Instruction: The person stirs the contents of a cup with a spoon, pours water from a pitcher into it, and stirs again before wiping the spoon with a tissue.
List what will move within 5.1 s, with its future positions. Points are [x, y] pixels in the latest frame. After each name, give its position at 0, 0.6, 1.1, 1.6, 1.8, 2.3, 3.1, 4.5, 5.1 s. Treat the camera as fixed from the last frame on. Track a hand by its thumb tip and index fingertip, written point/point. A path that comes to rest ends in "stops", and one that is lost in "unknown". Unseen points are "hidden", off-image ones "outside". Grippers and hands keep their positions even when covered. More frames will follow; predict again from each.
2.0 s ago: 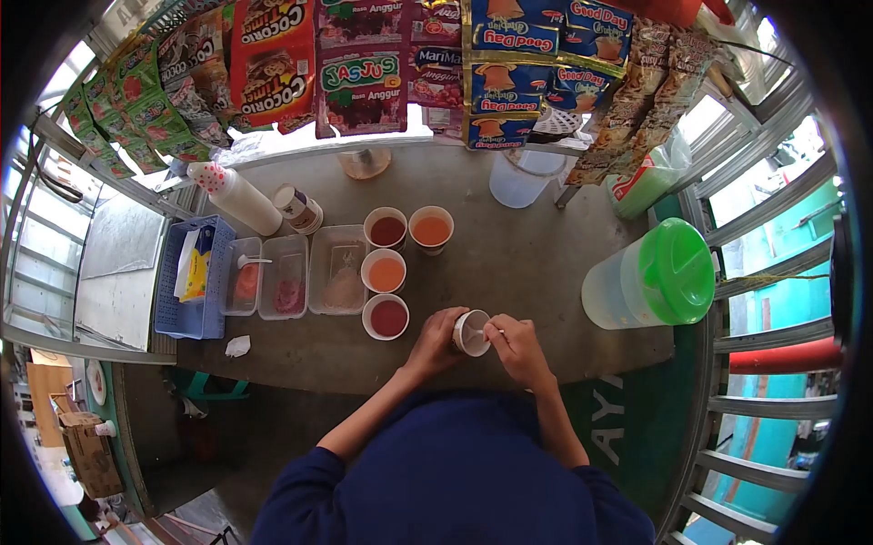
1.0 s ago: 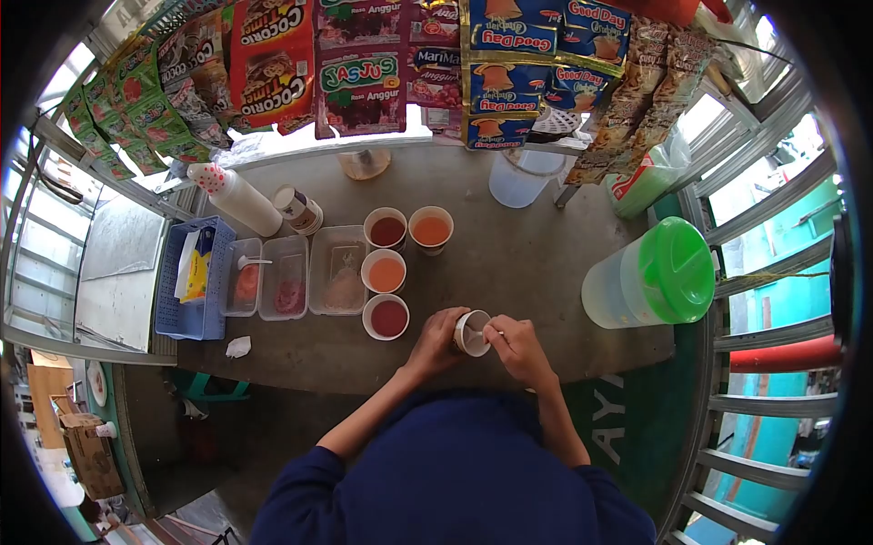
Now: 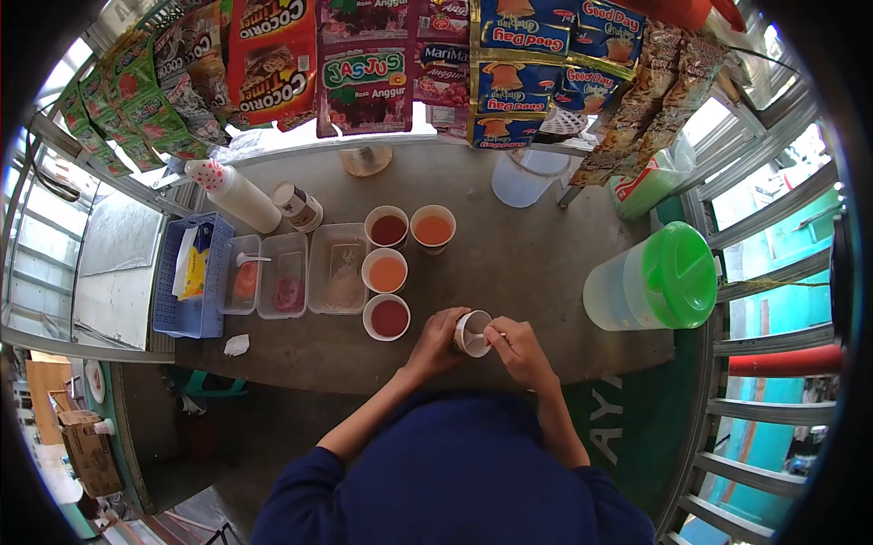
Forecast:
white plastic spoon: [482, 335] [483, 332] [485, 332] [484, 335] [482, 336] [484, 333] [481, 335] [496, 338] [500, 334]
right hand: [489, 329]/[491, 339] [491, 330]/[490, 341] [491, 332]/[490, 340] [491, 331]/[490, 341] [490, 331]/[490, 342] [493, 330]/[492, 342] [489, 331]/[488, 343] [522, 346]/[515, 352] [526, 333]/[523, 340]

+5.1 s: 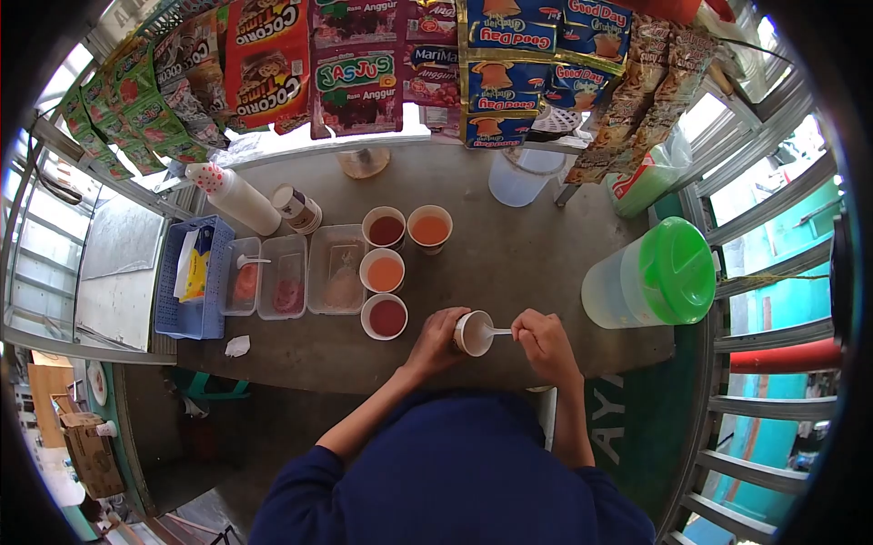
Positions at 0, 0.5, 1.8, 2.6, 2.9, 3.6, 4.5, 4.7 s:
right hand: [522, 331]/[519, 337] [521, 333]/[519, 338] [511, 345]/[509, 345] [507, 338]/[505, 341] [507, 337]/[506, 343] [507, 331]/[505, 339] [508, 345]/[510, 346] [503, 346]/[507, 344]

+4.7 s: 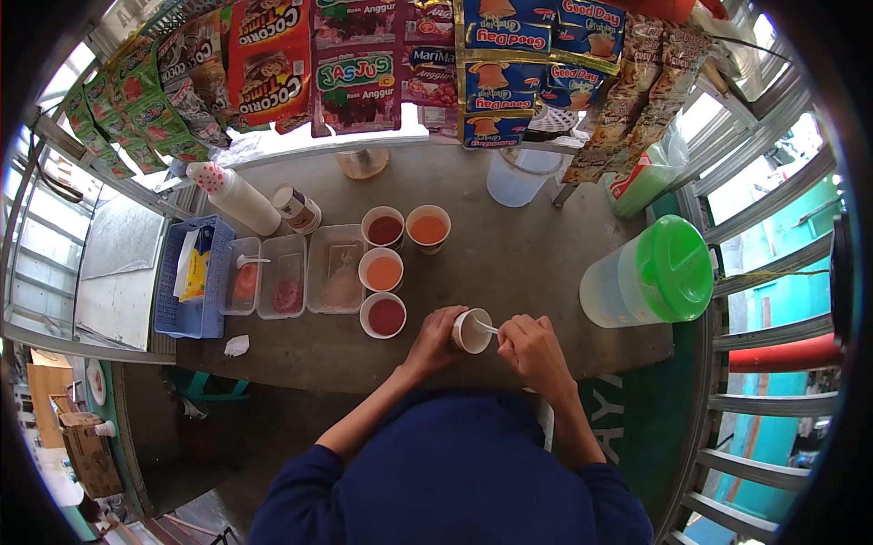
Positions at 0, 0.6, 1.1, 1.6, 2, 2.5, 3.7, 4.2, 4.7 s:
white paper cup: [472, 330] [471, 331] [468, 333] [460, 339] [462, 339] [459, 341] [459, 338] [465, 345] [463, 346]
white plastic spoon: [488, 327] [475, 334] [475, 329] [473, 333] [475, 331] [474, 341] [470, 345] [472, 348] [475, 342]
left hand: [466, 350]/[466, 309] [468, 350]/[463, 308] [464, 350]/[462, 310] [463, 353]/[453, 315] [463, 349]/[451, 316] [460, 346]/[447, 314] [466, 356]/[447, 314] [468, 353]/[447, 327] [466, 352]/[450, 320]
right hand: [502, 344]/[505, 342] [488, 350]/[490, 348] [484, 339]/[480, 339] [483, 339]/[483, 348] [485, 339]/[485, 344] [479, 345]/[483, 347] [480, 347]/[484, 354] [480, 353]/[481, 356] [486, 345]/[488, 352]

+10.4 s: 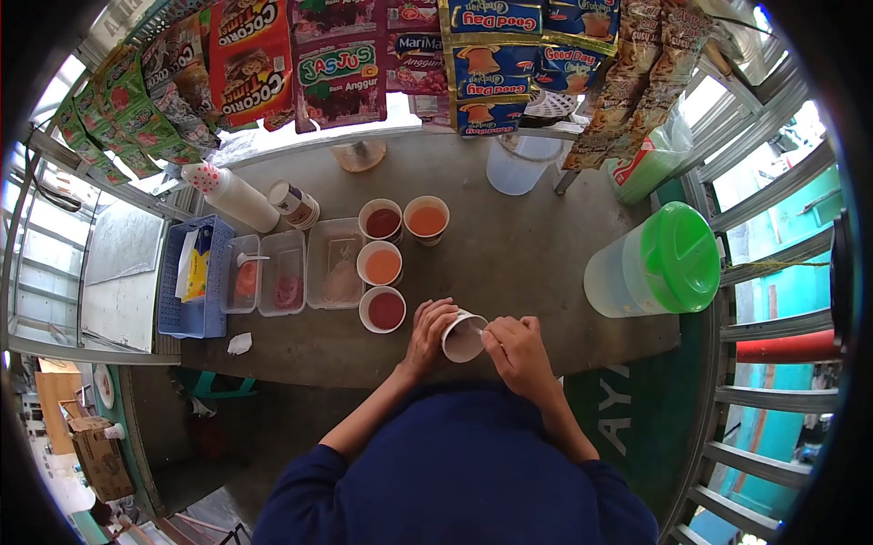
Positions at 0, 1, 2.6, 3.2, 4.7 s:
left hand: [466, 340]/[454, 313] [464, 332]/[438, 306] unknown
right hand: [488, 334]/[490, 340] [488, 346]/[490, 351] [477, 330]/[481, 340] [478, 326]/[482, 335] [476, 328]/[470, 327]

